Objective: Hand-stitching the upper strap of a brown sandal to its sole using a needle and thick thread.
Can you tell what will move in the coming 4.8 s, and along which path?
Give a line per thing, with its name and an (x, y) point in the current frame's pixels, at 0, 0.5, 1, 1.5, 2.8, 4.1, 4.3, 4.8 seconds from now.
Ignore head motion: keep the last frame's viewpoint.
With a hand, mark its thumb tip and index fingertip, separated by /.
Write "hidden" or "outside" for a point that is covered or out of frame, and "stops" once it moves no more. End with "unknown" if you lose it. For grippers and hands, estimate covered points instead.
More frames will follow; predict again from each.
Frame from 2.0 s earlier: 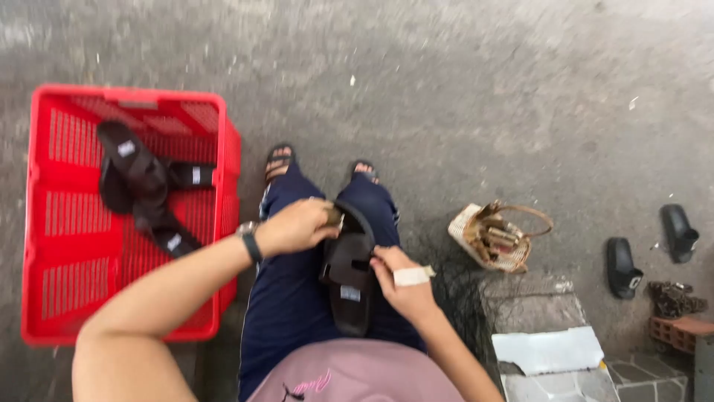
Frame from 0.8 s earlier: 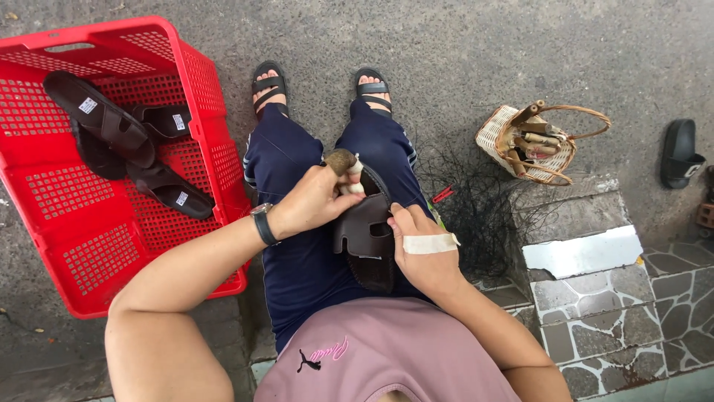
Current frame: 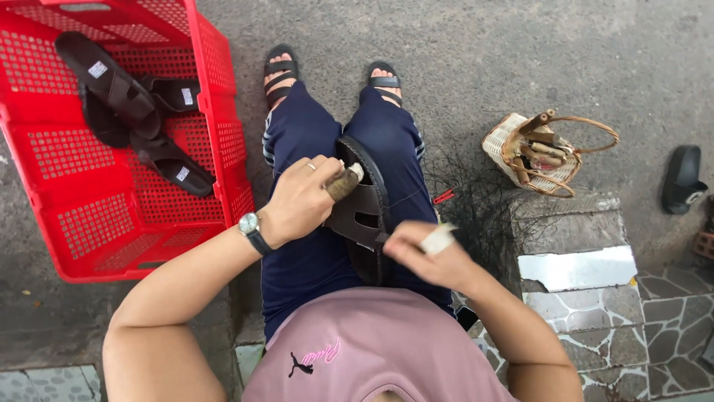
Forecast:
wooden-handled stitching awl: hidden (628, 239) (410, 219) (403, 203) hidden hidden (383, 252) (405, 237)
thick dark thread: hidden (311, 180) hidden hidden hidden (407, 197) (403, 204) hidden
left hand: (342, 180)/(338, 187) (182, 144)/(175, 106) (354, 181)/(354, 198) (292, 103)/(297, 117) (345, 181)/(323, 179) (352, 186)/(345, 190) (348, 179)/(339, 188) (298, 172)/(303, 174)
right hand: (386, 246)/(386, 252) (674, 226)/(680, 227) (397, 202)/(385, 185) (400, 211)/(389, 182) (393, 209)/(390, 192) (438, 233)/(403, 219) (391, 249)/(378, 249) (495, 225)/(487, 220)

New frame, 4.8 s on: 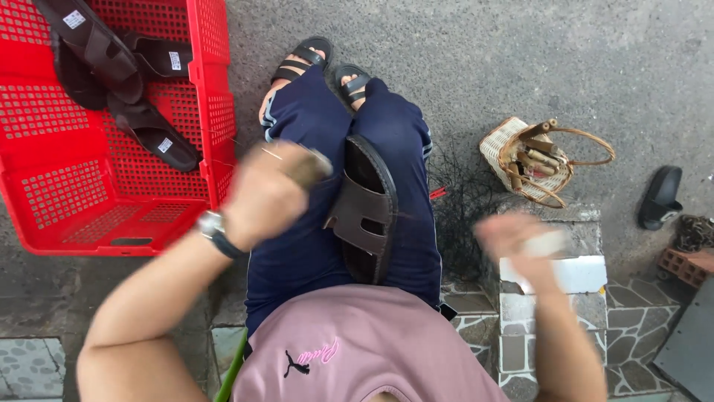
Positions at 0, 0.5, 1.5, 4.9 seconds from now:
dark brown slide sandal: (365, 211) (365, 211) (369, 213) (381, 239)
wooden-handled stitching awl: (407, 243) (429, 229) (430, 212) (452, 223)
left hand: (299, 164)/(305, 166) (352, 188)/(333, 192) (386, 231)/(370, 183) (422, 233)/(404, 186)
right hand: (496, 236)/(489, 230) (408, 230)/(405, 202) (418, 222)/(396, 206) unknown

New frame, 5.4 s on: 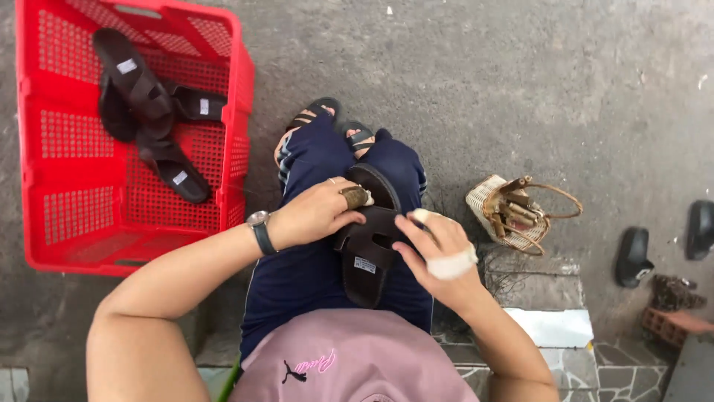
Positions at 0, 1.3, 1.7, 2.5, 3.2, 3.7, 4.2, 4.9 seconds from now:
dark brown slide sandal: (368, 234) (371, 240) (367, 228) (359, 226) (357, 224) (365, 229) (362, 220) (365, 231)
thick dark thread: hidden hidden (399, 231) (398, 224) (337, 213) (294, 204) hidden hidden
left hand: (367, 220)/(363, 204) (368, 221)/(369, 213) (355, 197)/(348, 202) (339, 203)/(339, 194) (338, 177)/(332, 152) (386, 244)/(372, 213) (355, 203)/(342, 203) (375, 211)/(364, 199)
right hand: (401, 249)/(400, 223) (397, 245)/(393, 224) (396, 267)/(376, 266) (396, 247)/(417, 239) (410, 231)/(386, 217) (407, 236)/(387, 217) (393, 238)/(392, 220) (391, 237)/(390, 219)

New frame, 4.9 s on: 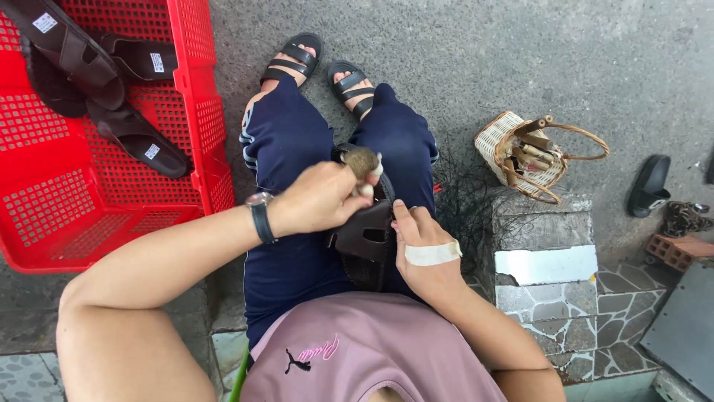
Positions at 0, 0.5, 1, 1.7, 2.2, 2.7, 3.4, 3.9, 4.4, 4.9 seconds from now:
dark brown slide sandal: (367, 226) (367, 227) (367, 226) (363, 233) (366, 236) (350, 241) (362, 255) (357, 238) (357, 238) (359, 230)
wooden-handled stitching awl: hidden hidden (433, 219) hidden hidden hidden (430, 255) (430, 246) (431, 237) (418, 240)
thick dark thread: hidden hidden hidden hidden hidden (392, 223) (398, 215) (403, 208) hidden hidden
left hand: (377, 200)/(363, 184) (371, 197)/(355, 199) (383, 247)/(367, 194) (347, 213)/(331, 212) (367, 206)/(359, 206) (353, 211)/(343, 209) (328, 210)/(333, 213) (293, 176)/(292, 133) (397, 209)/(395, 229) (373, 113)/(371, 144)
right hand: (398, 225)/(395, 203) (473, 227)/(450, 201) (425, 225)/(395, 208) (402, 239)/(400, 222) (400, 239)/(399, 222) (440, 247)/(416, 220) (404, 247)/(401, 242) (498, 200)/(500, 177) (392, 238)/(396, 207) (395, 218)/(385, 205)

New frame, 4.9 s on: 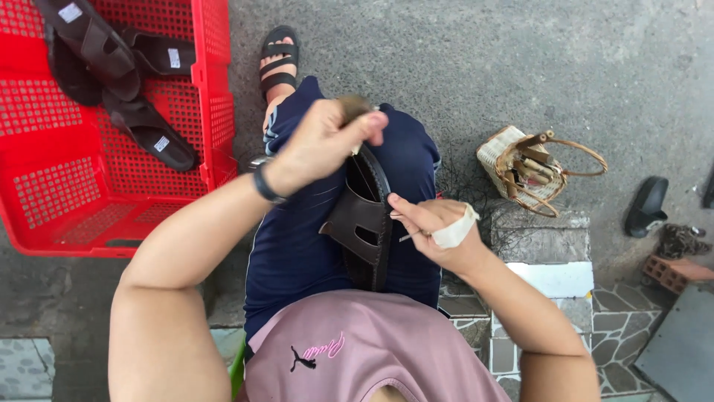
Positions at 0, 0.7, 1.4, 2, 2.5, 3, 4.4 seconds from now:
dark brown slide sandal: (361, 219) (372, 231) (371, 229) (373, 223) (369, 227) (363, 226) (373, 222)
wooden-handled stitching awl: (417, 234) hidden hidden hidden (423, 239) (555, 271) (435, 215)
left hand: (381, 106)/(378, 136) (398, 235)/(382, 197) (384, 218)/(389, 210) (371, 203)/(362, 201) (353, 209)/(347, 214) (241, 171)/(251, 149) (391, 244)/(375, 198)
right hand: (396, 212)/(388, 198) (413, 235)/(397, 207) (400, 227)/(400, 208) (447, 245)/(424, 217) (401, 234)/(401, 231) (672, 269)/(664, 241) (428, 220)/(401, 208)

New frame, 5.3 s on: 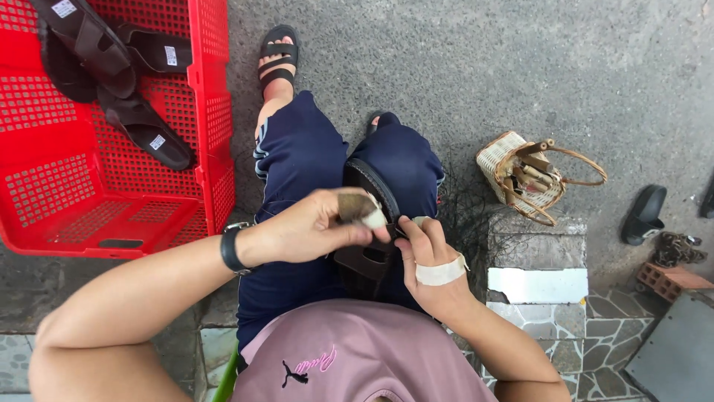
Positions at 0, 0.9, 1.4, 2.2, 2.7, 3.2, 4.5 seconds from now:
wooden-handled stitching awl: hidden hidden (580, 219) (423, 249) (411, 238) hidden hidden
thick dark thread: hidden hidden (418, 223) (345, 221) (296, 219) (280, 221) (414, 233)
left hand: (378, 234)/(383, 228) (345, 228)/(341, 235) (178, 169)/(202, 137) (392, 203)/(387, 229) (270, 120)/(253, 113) (396, 260)/(375, 203) (366, 235)/(365, 226)
right hand: (402, 241)/(402, 221) (402, 258)/(394, 251) (560, 201)/(568, 190) (401, 250)/(403, 216) (415, 243)/(397, 222) (415, 248)/(399, 230) (458, 273)/(434, 235)

